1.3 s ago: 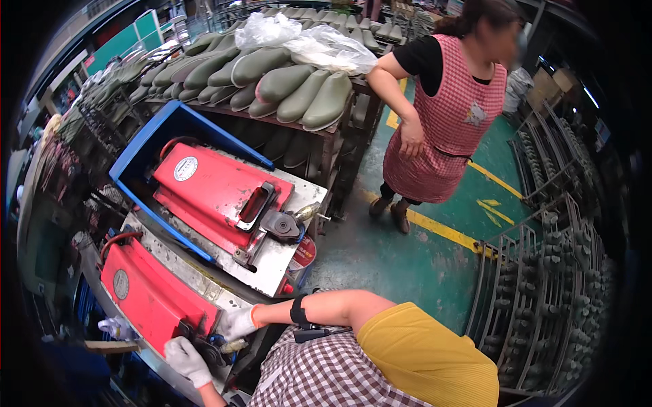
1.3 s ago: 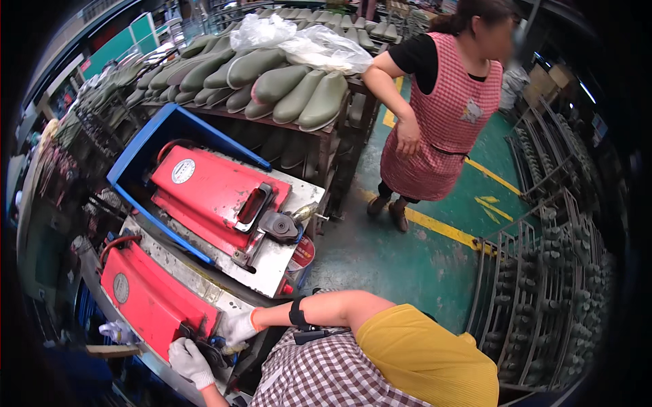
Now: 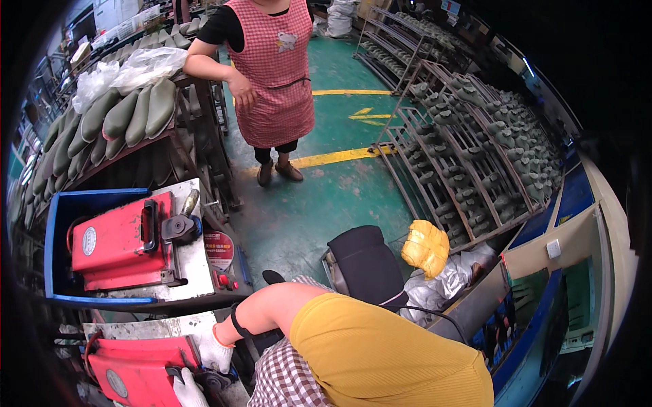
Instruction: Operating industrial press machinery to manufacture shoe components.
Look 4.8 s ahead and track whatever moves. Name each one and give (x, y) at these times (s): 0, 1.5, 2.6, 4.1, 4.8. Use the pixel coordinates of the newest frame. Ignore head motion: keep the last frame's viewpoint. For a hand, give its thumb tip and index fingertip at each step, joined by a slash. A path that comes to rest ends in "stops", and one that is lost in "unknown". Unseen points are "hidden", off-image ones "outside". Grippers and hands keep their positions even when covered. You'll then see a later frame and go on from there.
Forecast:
red press lid with grey round label: (138, 371) (124, 396) (128, 405) stops
black shoe on green last: hidden (160, 382) outside outside outside
right hand: (227, 372)/(216, 367) (173, 392)/(143, 374) (220, 391)/(206, 393) (217, 385)/(214, 383) (222, 387)/(217, 389)

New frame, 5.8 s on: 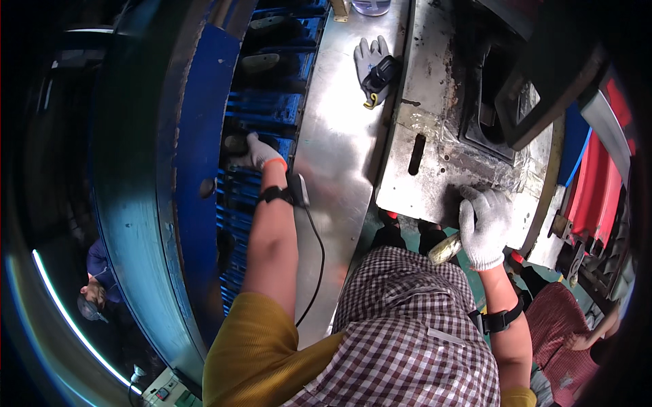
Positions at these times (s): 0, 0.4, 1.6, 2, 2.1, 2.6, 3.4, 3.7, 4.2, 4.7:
red press lid with grey round label: (581, 71) (581, 71) (581, 71) (581, 71) (581, 71) (581, 71) (580, 92) (550, 110) (508, 82) (515, 86)
tape-wrapped valve lever: (445, 249) (445, 249) (445, 249) (445, 249) (445, 249) (445, 249) (445, 249) (445, 249) (452, 251) (505, 259)
black shoe on green last: (240, 146) (240, 149) (235, 228) (248, 232) (254, 246) (461, 134) (511, 106) hidden hidden hidden
left hand: (249, 134)/(229, 154) (252, 134)/(249, 137) (222, 238)/(225, 234) (241, 237)/(244, 225) (245, 256)/(251, 242) (401, 180)/(396, 135) unknown
right hand: (466, 203)/(468, 195) (468, 201)/(469, 192) (477, 196)/(480, 192) (476, 202)/(482, 199) (469, 202)/(473, 198) (469, 187)/(477, 136) (514, 119)/(530, 104) (483, 242)/(481, 233) (457, 232)/(429, 217) (564, 254)/(564, 246)

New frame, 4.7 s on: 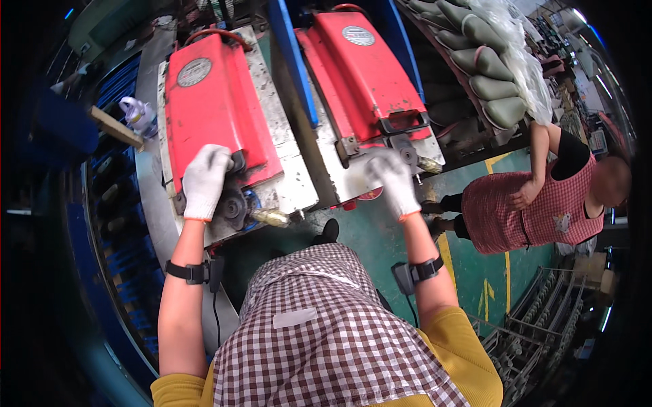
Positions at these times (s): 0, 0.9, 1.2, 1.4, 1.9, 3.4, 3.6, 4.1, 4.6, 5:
red press lid with white round label: (365, 73) (381, 58) (411, 3) outside outside stops
black shoe on green last: hidden hidden (373, 77) (395, 88) (225, 174) (118, 242) stops
left hand: (226, 150)/(226, 152) (393, 105)/(402, 91) outside outside (229, 204)/(221, 179) (197, 266)/(183, 261) (194, 266)/(183, 260) (236, 177)/(230, 163) (245, 168)/(227, 169) (245, 169)/(226, 168)
right hand: (372, 162)/(369, 157) (370, 129)/(377, 113) (370, 95)/(379, 75) (411, 95)/(384, 96) (288, 192)/(267, 155) (276, 210)/(266, 191) (266, 212)/(264, 195) (251, 217)/(259, 205) stops

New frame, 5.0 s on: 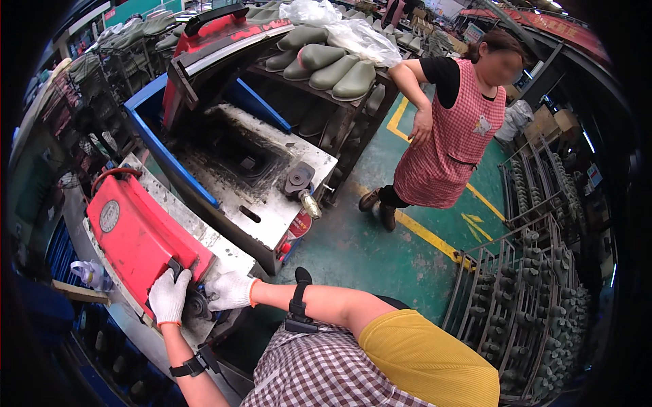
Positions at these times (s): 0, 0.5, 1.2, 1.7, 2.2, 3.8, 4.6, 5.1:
red press lid with grey round label: (138, 236) (138, 236) (143, 226) (142, 215) stops
red press lid with white round label: (219, 46) (219, 46) (219, 46) (219, 46) (219, 46) (219, 46) (222, 52) (232, 77)
black shoe on green last: hidden hidden hidden hidden outside (237, 166) (220, 135) (234, 149)
left hand: (187, 272)/(175, 280) (187, 273)/(174, 281) (193, 258)/(182, 266) (198, 342)/(184, 343) outside (210, 235)/(174, 219) (210, 19)/(191, 13) (229, 41)/(214, 23)
right hand: (213, 306)/(215, 294) (213, 306)/(213, 296) (217, 297)/(216, 293) (245, 251)/(242, 246) (256, 230)/(255, 229) (255, 186)/(246, 150) (233, 156)/(228, 131) (249, 143)/(258, 127)

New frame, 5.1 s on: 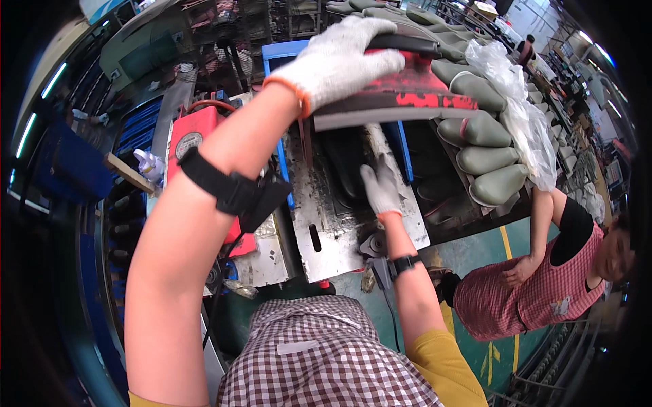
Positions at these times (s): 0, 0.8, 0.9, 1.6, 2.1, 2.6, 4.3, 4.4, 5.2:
red press lid with grey round label: (204, 153) (204, 153) (204, 153) (204, 153) (203, 188) (194, 194) (187, 199) stops
red press lid with white round label: (392, 81) (354, 151) stops
tape-wrapped valve lever: (368, 281) (376, 275) (387, 275) (400, 263) (408, 255) stops
left hand: (398, 66)/(390, 28) (357, 227)/(375, 218) (357, 229)/(375, 221) (280, 230)/(286, 208) (227, 246)/(213, 243) (233, 247)/(222, 248) stops
right hand: (365, 169)/(385, 157) (385, 275)/(373, 278) (399, 271)/(386, 276) (381, 219)/(390, 209) (358, 204)/(363, 212) (351, 217)/(364, 213) (349, 218)/(361, 216) stops

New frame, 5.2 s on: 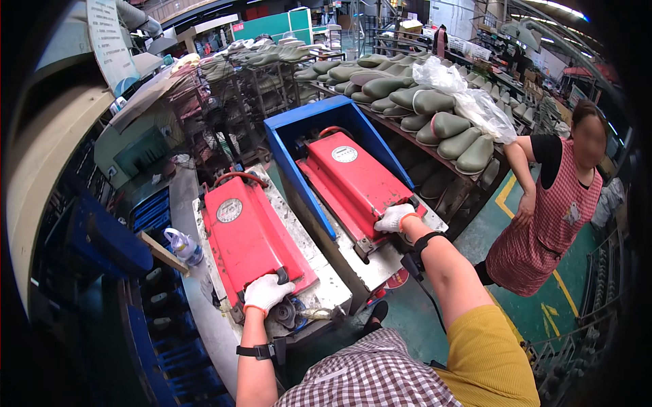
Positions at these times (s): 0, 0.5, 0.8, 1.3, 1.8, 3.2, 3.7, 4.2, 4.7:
tape-wrapped valve lever: (317, 314) (317, 314) (317, 314) (317, 314) (317, 314) (317, 314) (317, 314) (317, 314) (300, 332)

